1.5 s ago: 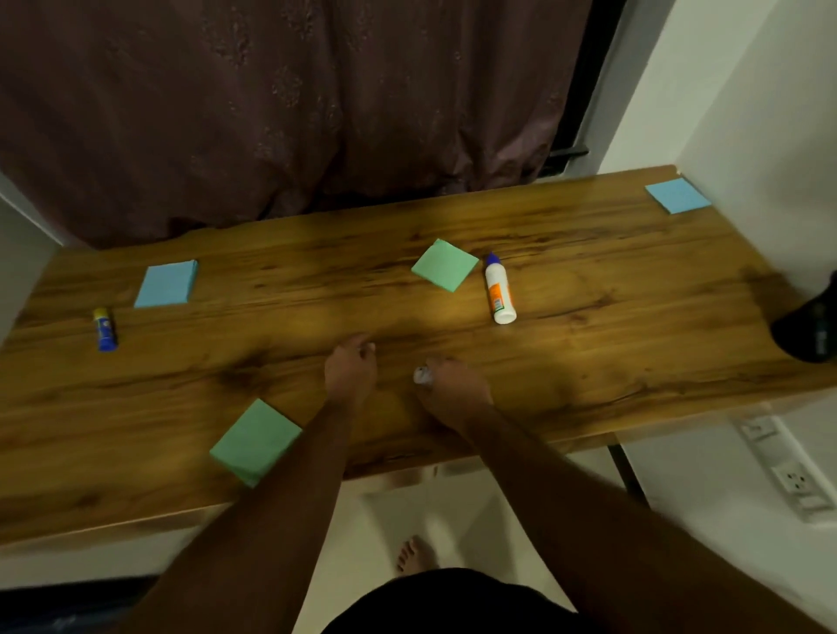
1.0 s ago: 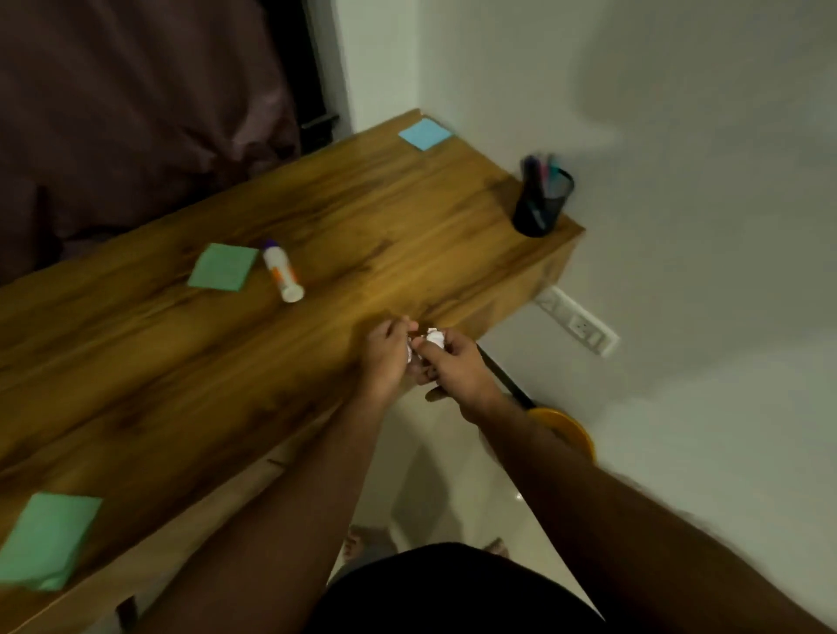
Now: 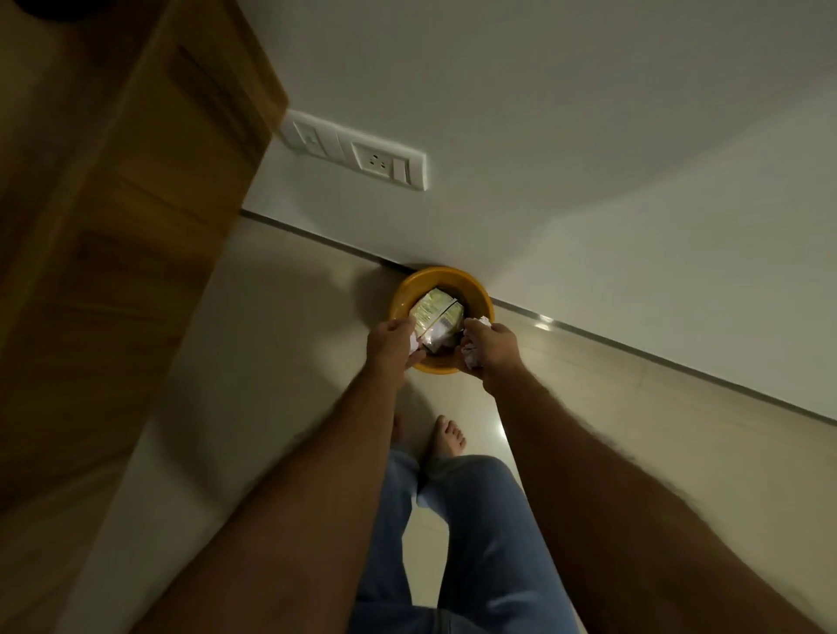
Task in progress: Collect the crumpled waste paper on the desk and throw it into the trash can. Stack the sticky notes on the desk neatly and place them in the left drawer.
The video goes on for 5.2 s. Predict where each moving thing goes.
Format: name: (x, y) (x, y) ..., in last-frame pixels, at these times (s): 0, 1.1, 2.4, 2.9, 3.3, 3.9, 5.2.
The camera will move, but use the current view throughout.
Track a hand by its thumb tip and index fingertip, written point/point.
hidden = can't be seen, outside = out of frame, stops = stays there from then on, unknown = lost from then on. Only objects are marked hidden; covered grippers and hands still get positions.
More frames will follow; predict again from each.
left hand: (414, 320)/(412, 324) (48, 272)/(110, 269) outside outside outside outside outside
right hand: (463, 322)/(465, 329) (49, 270)/(108, 306) outside outside outside outside outside

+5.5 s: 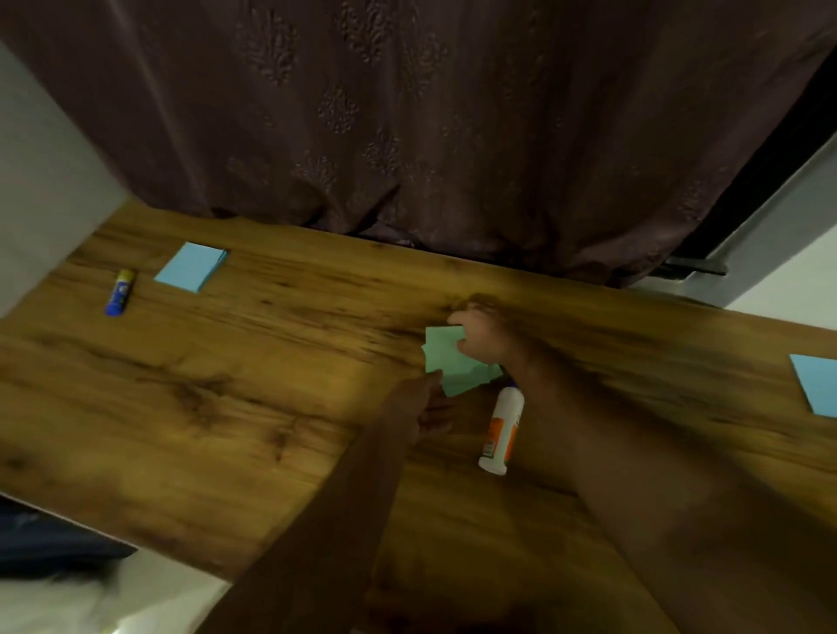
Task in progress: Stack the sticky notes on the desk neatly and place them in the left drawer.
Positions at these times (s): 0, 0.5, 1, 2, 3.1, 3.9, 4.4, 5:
green sticky note pad: (456, 362) (490, 319) (654, 338) (641, 355) (210, 305) (189, 282) (211, 289) (222, 331)
green sticky note pad: (464, 359) (490, 319) (646, 337) (635, 354) (225, 307) (202, 286) (225, 292) (236, 332)
blue sticky note pad: (817, 384) (817, 384) (817, 384) (737, 326) (220, 283) (202, 271) (224, 286) (232, 326)
blue sticky note pad: (191, 267) (191, 267) (191, 267) (191, 267) (191, 267) (194, 267) (217, 282) (226, 326)
left hand: (445, 375)/(447, 390) (471, 316)/(465, 326) (638, 340)/(633, 336) (631, 355)/(618, 355) (187, 274)/(190, 272) (177, 261)/(171, 264) (198, 288)/(196, 277) (206, 326)/(212, 307)
right hand: (460, 339)/(450, 320) (504, 315)/(516, 303) (761, 357)/(788, 348) (721, 339)/(769, 334) (223, 293)/(245, 287) (194, 271)/(220, 270) (228, 283)/(245, 279) (242, 328)/(261, 318)

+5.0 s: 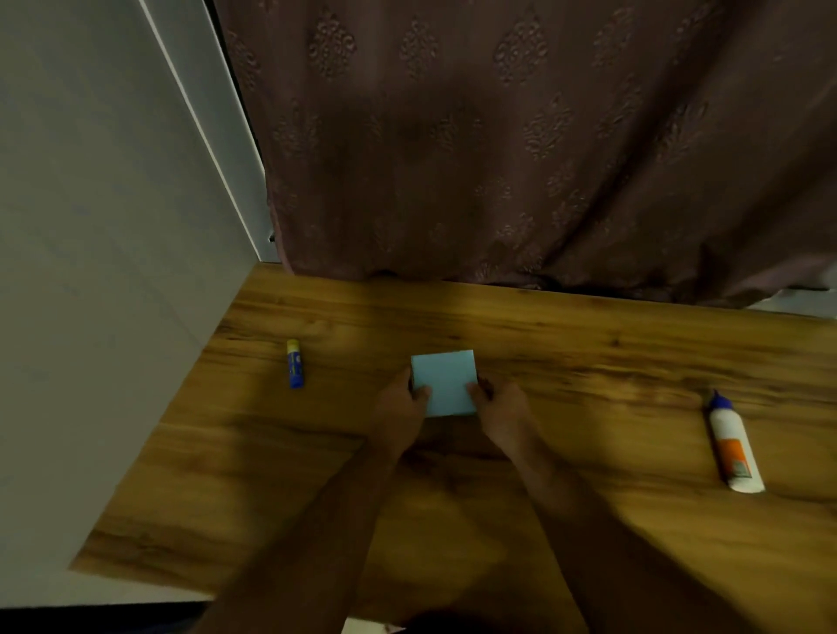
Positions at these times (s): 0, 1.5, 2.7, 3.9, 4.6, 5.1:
green sticky note pad: (445, 388) (481, 441) stops
green sticky note pad: (445, 388) (481, 445) stops
blue sticky note pad: (445, 383) (481, 431) stops
blue sticky note pad: (445, 383) (481, 430) stops
left hand: (429, 385)/(415, 366) (258, 629)/outside outside outside outside (439, 493)/(420, 461)
right hand: (472, 383)/(474, 371) outside outside outside outside (511, 534)/(524, 513)

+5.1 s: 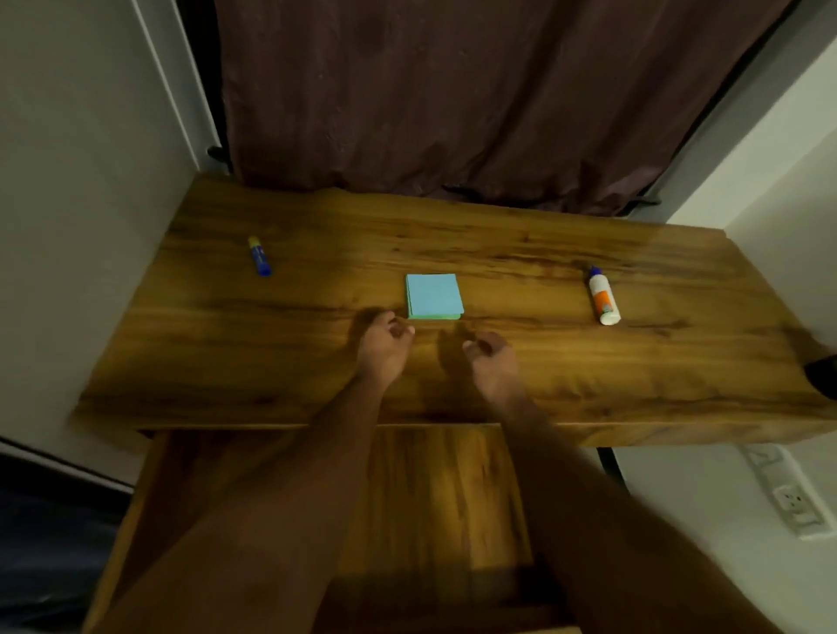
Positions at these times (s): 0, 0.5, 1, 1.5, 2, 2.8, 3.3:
green sticky note pad: (434, 306) (438, 306) (447, 356) (452, 466) (481, 562) hidden hidden
green sticky note pad: (434, 309) (438, 308) (446, 358) (452, 468) (481, 565) hidden hidden
blue sticky note pad: (434, 295) (438, 296) (448, 345) (455, 458) (482, 551) (519, 580) (513, 576)
blue sticky note pad: (434, 294) (439, 296) (448, 345) (455, 458) (482, 551) (519, 580) (514, 576)
left hand: (411, 326)/(391, 313) (425, 298)/(411, 298) (427, 348)/(415, 343) (422, 459)/(416, 443) (453, 551)/(450, 526) (482, 556)/(467, 541) (470, 564)/(463, 557)
right hand: (467, 344)/(474, 337) (466, 296)/(460, 296) (476, 351)/(478, 344) (488, 466)/(487, 465) (505, 544)/(514, 546) (503, 528)/(506, 536) (511, 556)/(504, 533)

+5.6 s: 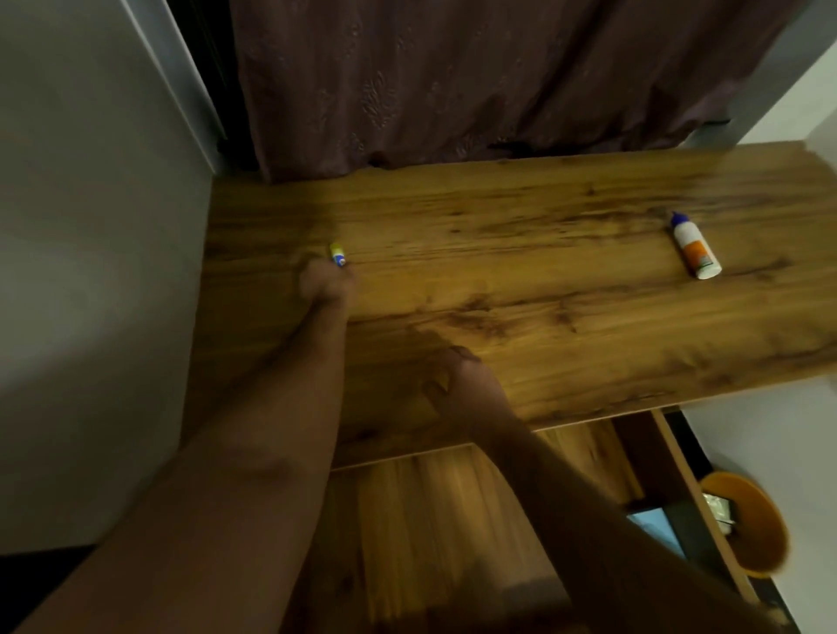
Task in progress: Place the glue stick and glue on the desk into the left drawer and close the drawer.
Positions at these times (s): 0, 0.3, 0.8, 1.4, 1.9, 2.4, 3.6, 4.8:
blue and yellow glue stick: (339, 258) (435, 290) (615, 282) (634, 273) (668, 295) (658, 398) (580, 479) (596, 480)
white glue bottle with blue cap: (694, 247) (694, 247) (694, 247) (690, 246) (696, 280) (684, 397) (614, 449) (639, 467)
left hand: (354, 268)/(341, 277) (441, 297)/(454, 306) (634, 281)/(632, 290) (656, 271)/(646, 273) (702, 287)/(679, 290) (702, 403)/(677, 392) (592, 475)/(584, 475) (604, 496)/(581, 492)
right hand: (424, 382)/(424, 364) (491, 334)/(492, 316) (668, 295)/(666, 280) (688, 277)/(687, 270) (723, 332)/(706, 319) (713, 427)/(719, 418) (628, 455)/(619, 436) (643, 504)/(639, 495)

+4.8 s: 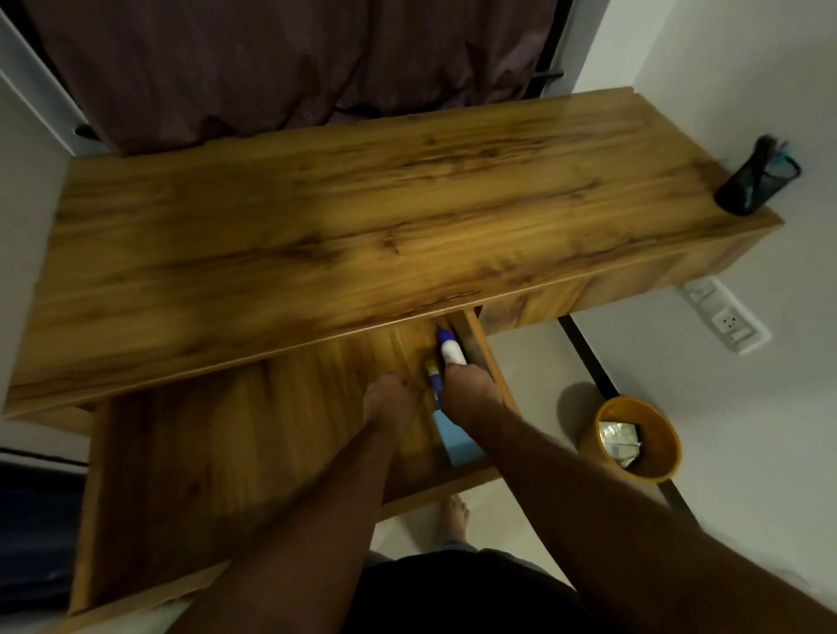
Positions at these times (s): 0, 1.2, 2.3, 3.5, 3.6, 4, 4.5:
white glue bottle with blue cap: (452, 356) (457, 387) (457, 387) hidden hidden hidden hidden
left hand: (418, 381)/(407, 385) outside outside outside outside outside outside
right hand: (444, 379)/(449, 376) outside outside outside outside outside outside

